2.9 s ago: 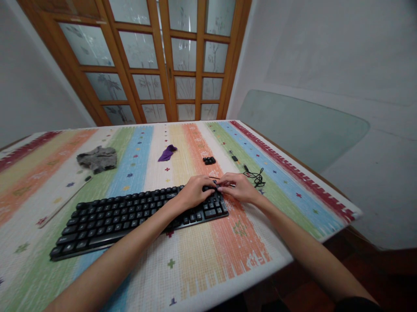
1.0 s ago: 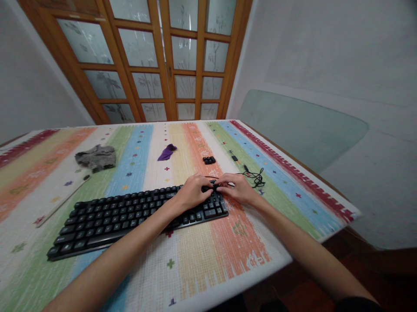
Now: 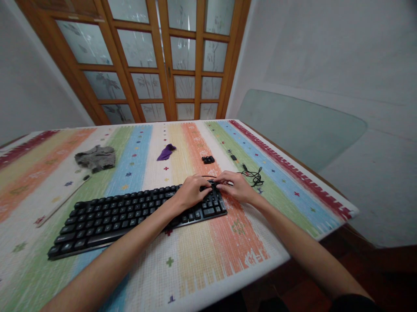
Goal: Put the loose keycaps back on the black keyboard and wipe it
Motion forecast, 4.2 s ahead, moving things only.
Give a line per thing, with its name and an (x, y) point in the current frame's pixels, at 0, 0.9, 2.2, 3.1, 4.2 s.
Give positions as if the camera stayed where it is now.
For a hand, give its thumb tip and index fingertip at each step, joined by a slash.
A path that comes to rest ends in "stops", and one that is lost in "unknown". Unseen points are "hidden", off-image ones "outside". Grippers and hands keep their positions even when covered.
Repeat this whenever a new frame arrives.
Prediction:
left hand: (210, 190)/(212, 191) (208, 190)/(214, 190) (209, 189)/(215, 187) (209, 189)/(215, 186) (209, 189)/(212, 177)

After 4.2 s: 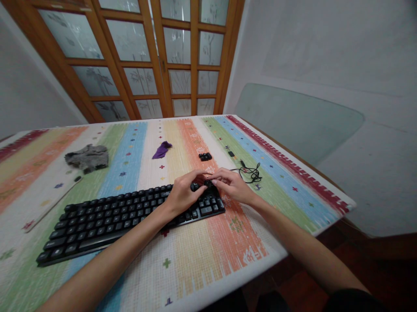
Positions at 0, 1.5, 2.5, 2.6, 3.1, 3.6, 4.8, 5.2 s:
left hand: (206, 187)/(208, 175) (205, 188)/(207, 178) (209, 189)/(208, 189) (209, 189)/(210, 184) (212, 184)/(216, 177) (215, 182)/(212, 178) (211, 186)/(212, 181) (211, 186)/(211, 184)
right hand: (212, 182)/(206, 181) (210, 185)/(206, 183) (215, 184)/(207, 182) (217, 181)/(208, 178) (216, 183)/(214, 170) (216, 180)/(216, 171) (215, 182)/(211, 180) (214, 185)/(212, 184)

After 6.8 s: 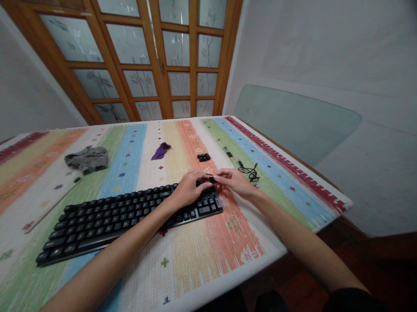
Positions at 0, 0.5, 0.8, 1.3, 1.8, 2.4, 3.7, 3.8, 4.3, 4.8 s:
black keycap: (208, 158) (208, 158) (208, 158) (208, 158) (208, 158) (208, 157) (213, 191) (213, 190) (212, 189) hidden
left hand: (210, 184)/(211, 181) (204, 183)/(208, 181) (210, 187)/(211, 183) (210, 186)/(209, 187) (191, 185)/(197, 185) (190, 196)/(197, 188) (208, 199)/(215, 195) (209, 200)/(216, 196) (212, 202)/(217, 199) (201, 180)/(205, 179)
right hand: (213, 178)/(212, 181) (212, 185)/(210, 182) (214, 185)/(209, 183) (213, 188)/(209, 192) (225, 172)/(218, 172) (210, 160)/(205, 152) (215, 194)/(211, 190) (215, 194)/(211, 189) (216, 193)/(213, 197) (211, 165)/(209, 164)

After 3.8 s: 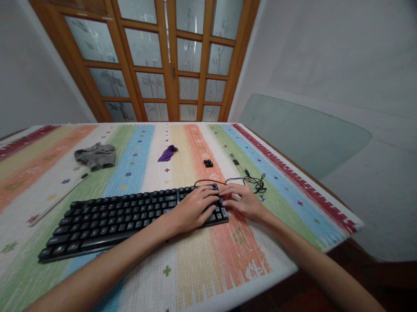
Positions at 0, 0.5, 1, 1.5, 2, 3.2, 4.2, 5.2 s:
black keycap: (210, 165) (210, 165) (210, 165) (211, 166) (216, 202) hidden hidden hidden
black keycap: (207, 166) (207, 166) (207, 166) (207, 166) (207, 166) (205, 164) (207, 199) (208, 204)
left hand: (215, 208)/(222, 205) (218, 211)/(222, 208) (207, 187)/(211, 187) (203, 188)/(206, 188) (201, 181)/(204, 183) (205, 167)/(208, 167) (210, 205)/(213, 204) (210, 206)/(212, 210)
right hand: (221, 203)/(217, 197) (222, 201)/(219, 206) (218, 172)/(215, 171) (213, 167)/(212, 167) (218, 204)/(217, 203) (214, 205)/(221, 212) (221, 194)/(220, 200) (212, 204)/(210, 204)

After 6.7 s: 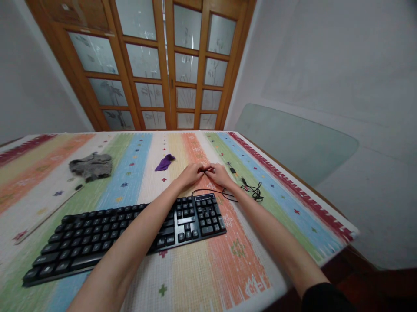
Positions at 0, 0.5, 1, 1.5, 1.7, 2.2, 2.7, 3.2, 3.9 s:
black keyboard: (130, 236) (130, 236) (130, 236) (130, 236) (130, 236) (130, 236) (130, 236) (135, 234) (157, 230)
black keycap: (203, 169) (196, 199) (205, 207) (205, 208) (206, 208) hidden hidden hidden hidden
black keycap: (207, 169) (209, 199) (211, 205) (211, 206) (210, 207) hidden hidden hidden hidden
left hand: (204, 173)/(206, 173) (203, 203)/(207, 204) (205, 211)/(208, 213) (205, 211)/(209, 213) (205, 211)/(210, 214) (207, 219)/(209, 218) (195, 216)/(200, 202) (51, 217)/(72, 204) (58, 230)/(92, 210)
right hand: (206, 172)/(203, 171) (213, 200)/(210, 199) (212, 209)/(211, 213) (212, 209)/(211, 214) (212, 210)/(208, 214) (211, 210)/(214, 215) (218, 206)/(211, 203) (186, 197)/(182, 193) (92, 174)/(92, 166)

